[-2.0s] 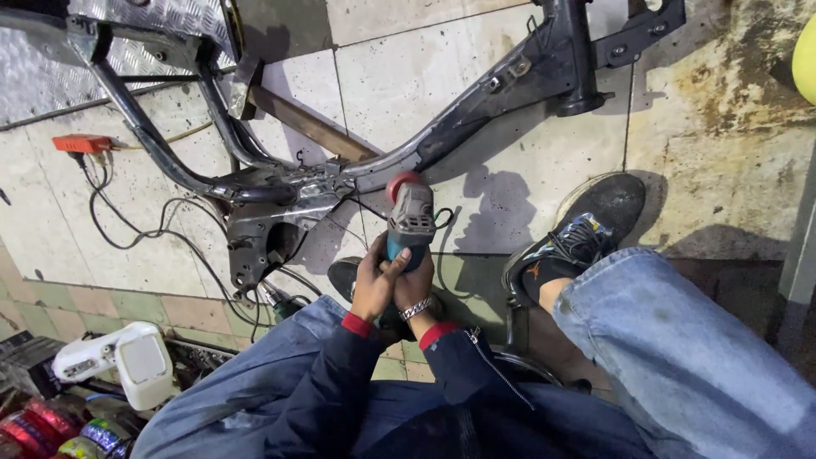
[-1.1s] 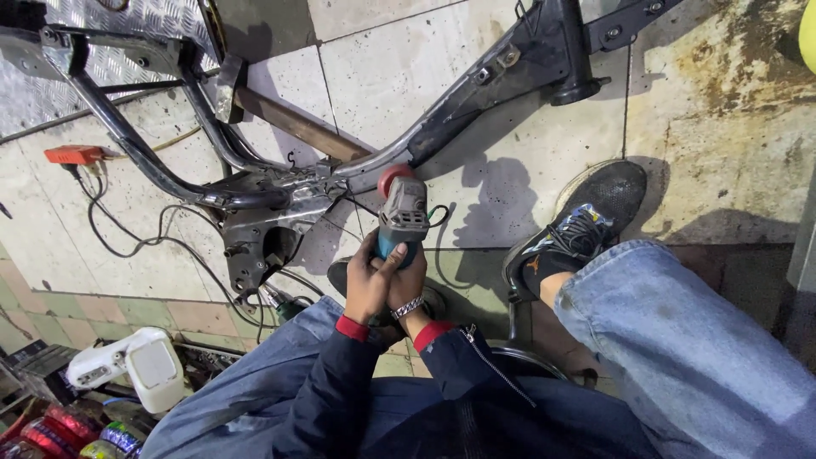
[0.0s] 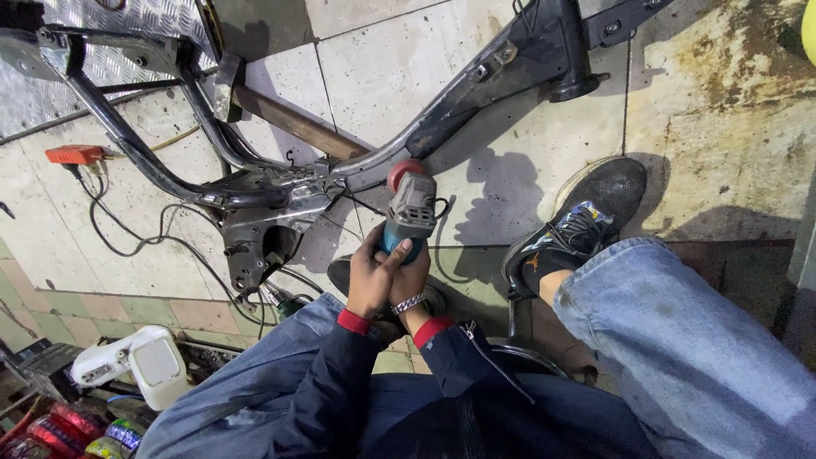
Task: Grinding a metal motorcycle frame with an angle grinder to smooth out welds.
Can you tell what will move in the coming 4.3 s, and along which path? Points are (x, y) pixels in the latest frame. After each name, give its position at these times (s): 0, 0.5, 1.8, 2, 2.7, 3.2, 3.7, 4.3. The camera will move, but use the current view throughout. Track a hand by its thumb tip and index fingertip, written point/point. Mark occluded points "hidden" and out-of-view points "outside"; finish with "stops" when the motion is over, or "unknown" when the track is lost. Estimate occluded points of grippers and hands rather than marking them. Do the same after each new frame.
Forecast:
teal and grey angle grinder: (409, 217) (389, 216) (393, 202) (396, 201) (400, 206) (412, 214) (422, 226) (413, 214)
left hand: (410, 241)/(391, 222) (388, 238)/(378, 225) (391, 219)/(384, 211) (393, 219)/(387, 210) (396, 224)/(386, 212) (415, 238)/(396, 219) (419, 247)/(401, 234) (406, 240)/(390, 220)
right hand: (408, 236)/(410, 223) (366, 249)/(395, 236) (376, 226)/(397, 221) (375, 232)/(400, 221) (376, 228)/(400, 220) (388, 233)/(403, 225) (411, 242)/(412, 238) (392, 233)/(410, 220)

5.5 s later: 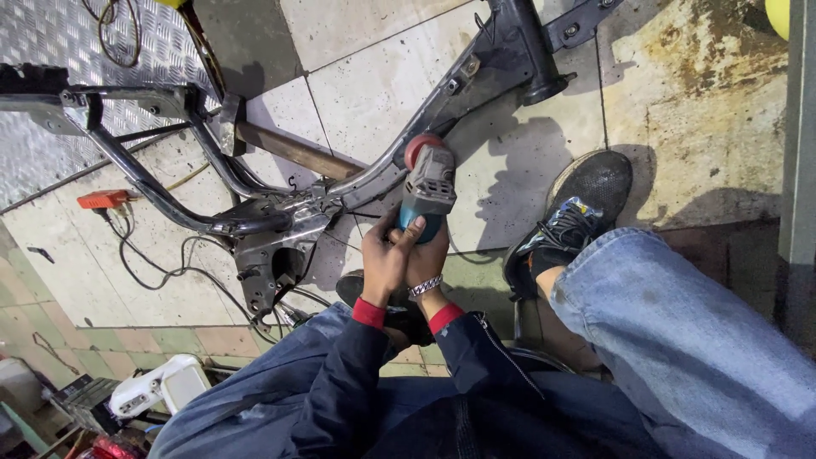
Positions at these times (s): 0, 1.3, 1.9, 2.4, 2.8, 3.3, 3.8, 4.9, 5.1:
teal and grey angle grinder: (427, 193) (443, 178) (452, 185) (451, 187) (422, 193) (351, 223) (325, 236) (339, 230) (332, 230)
left hand: (424, 218)/(404, 204) (440, 206)/(413, 184) (446, 214)/(422, 194) (440, 215)/(423, 195) (412, 226)/(406, 210) (336, 247)/(356, 238) (308, 256)/(340, 242) (327, 255)/(368, 236) (312, 257)/(359, 238)
right hand: (407, 218)/(421, 204) (427, 199)/(432, 193) (424, 200)/(433, 194) (427, 202)/(443, 194) (406, 222)/(431, 212) (360, 245)/(378, 232) (334, 254)/(354, 241) (339, 253)/(363, 238) (339, 250)/(361, 234)

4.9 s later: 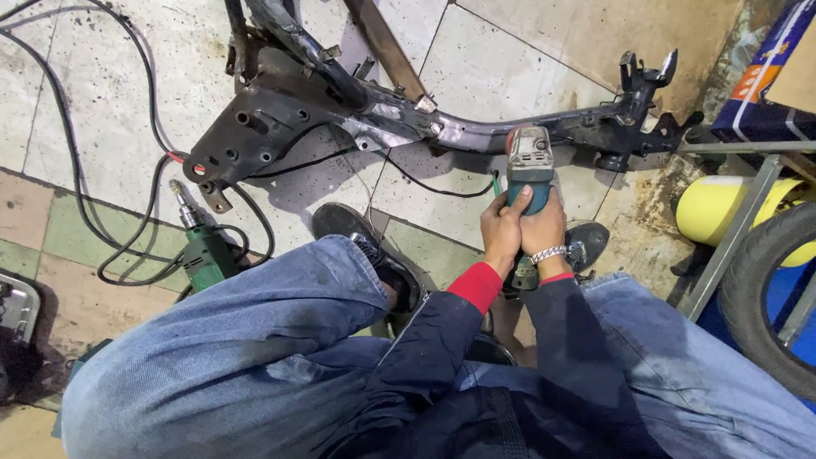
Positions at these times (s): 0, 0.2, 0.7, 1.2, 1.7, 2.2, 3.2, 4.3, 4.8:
teal and grey angle grinder: (529, 173) (524, 169) (523, 166) (532, 164) (575, 157) (567, 151) (583, 166) stops
left hand: (534, 187)/(517, 192) (532, 180)/(513, 188) (532, 176)/(516, 184) (539, 175)/(526, 185) (578, 170)/(562, 180) (573, 157)/(564, 171) (590, 176)/(575, 184) (589, 179)/(575, 186) (582, 177)/(570, 183)
right hand: (518, 190)/(534, 193) (514, 187)/(530, 188) (518, 184)/(537, 185) (523, 186)/(541, 188) (562, 179)/(580, 183) (557, 172)/(582, 171) (574, 187)/(590, 195) (569, 185)/(589, 191) (566, 182)/(583, 192)

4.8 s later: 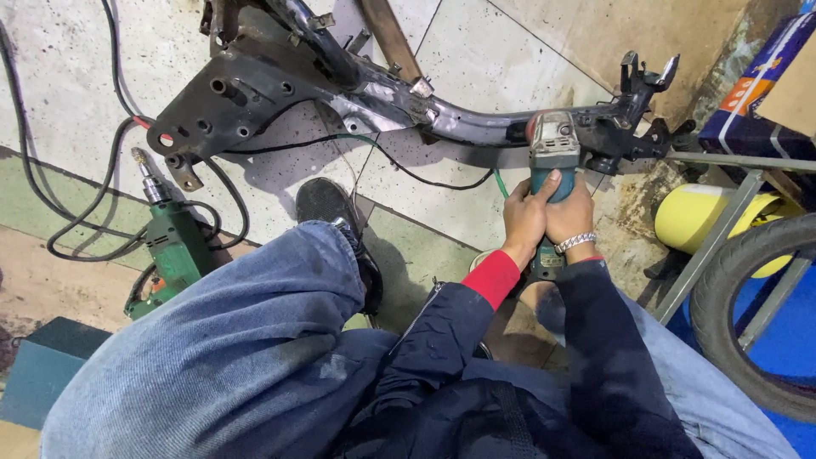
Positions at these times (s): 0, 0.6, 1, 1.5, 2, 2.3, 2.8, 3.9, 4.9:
teal and grey angle grinder: (555, 159) (562, 158) (565, 154) (567, 154) (572, 138) (566, 135) (554, 155) (547, 159) (546, 159)
left hand: (563, 172)/(546, 176) (570, 171)/(553, 177) (572, 166)/(553, 175) (579, 166)/(554, 175) (580, 145)/(563, 162) (572, 141)/(559, 158) (560, 167)/(545, 175) (553, 175)/(544, 178) (551, 171)/(542, 176)
right hand: (543, 175)/(557, 185) (545, 178)/(564, 185) (550, 175)/(567, 181) (555, 168)/(569, 177) (554, 159)/(577, 167) (552, 156)/(577, 163) (543, 179)/(569, 174) (536, 188)/(558, 180) (534, 187)/(556, 180)

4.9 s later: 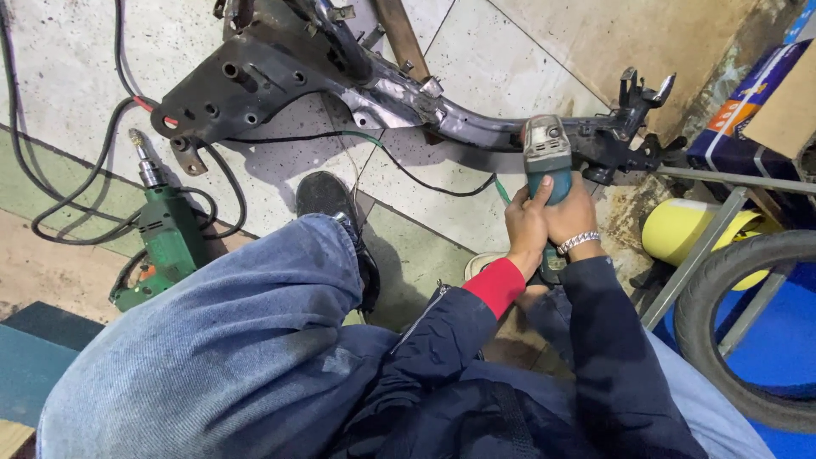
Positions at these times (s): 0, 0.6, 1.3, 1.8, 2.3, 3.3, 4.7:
left hand: (554, 176)/(542, 180) (556, 175)/(543, 181) (555, 184)/(543, 188) (553, 183)/(538, 187) (553, 182)/(540, 186) (549, 184)/(536, 188) (544, 193)/(534, 196)
right hand: (535, 190)/(556, 185) (534, 187)/(557, 183) (535, 191)/(553, 192) (538, 186)/(554, 190) (537, 186)/(554, 186) (532, 192)/(550, 194) (531, 197)/(548, 200)

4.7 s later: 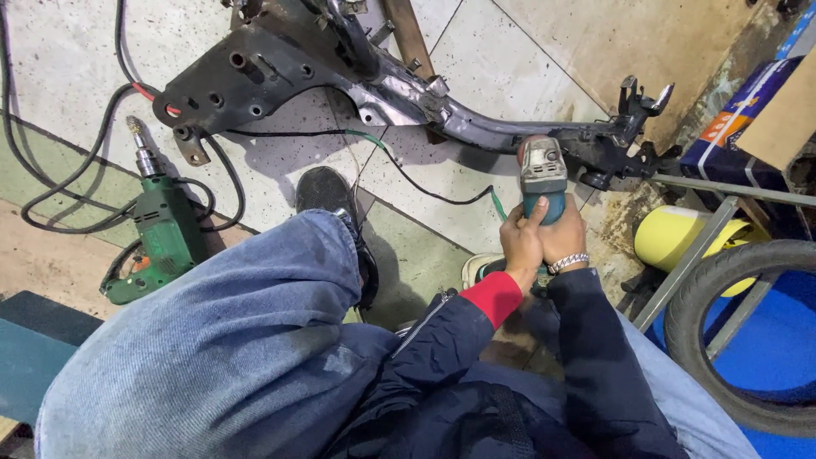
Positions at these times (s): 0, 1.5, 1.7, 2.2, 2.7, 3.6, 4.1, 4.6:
left hand: (547, 199)/(536, 202) (554, 187)/(538, 193) (552, 187)/(536, 191) (553, 186)/(538, 190) (552, 185)/(535, 190) (554, 184)/(539, 188) (553, 181)/(540, 186) (548, 190)/(534, 193)
right hand: (533, 202)/(550, 206) (536, 191)/(553, 194) (534, 192)/(553, 193) (532, 193)/(552, 192) (534, 190)/(552, 191) (534, 190)/(553, 191) (532, 194)/(553, 190) (533, 193)/(548, 198)

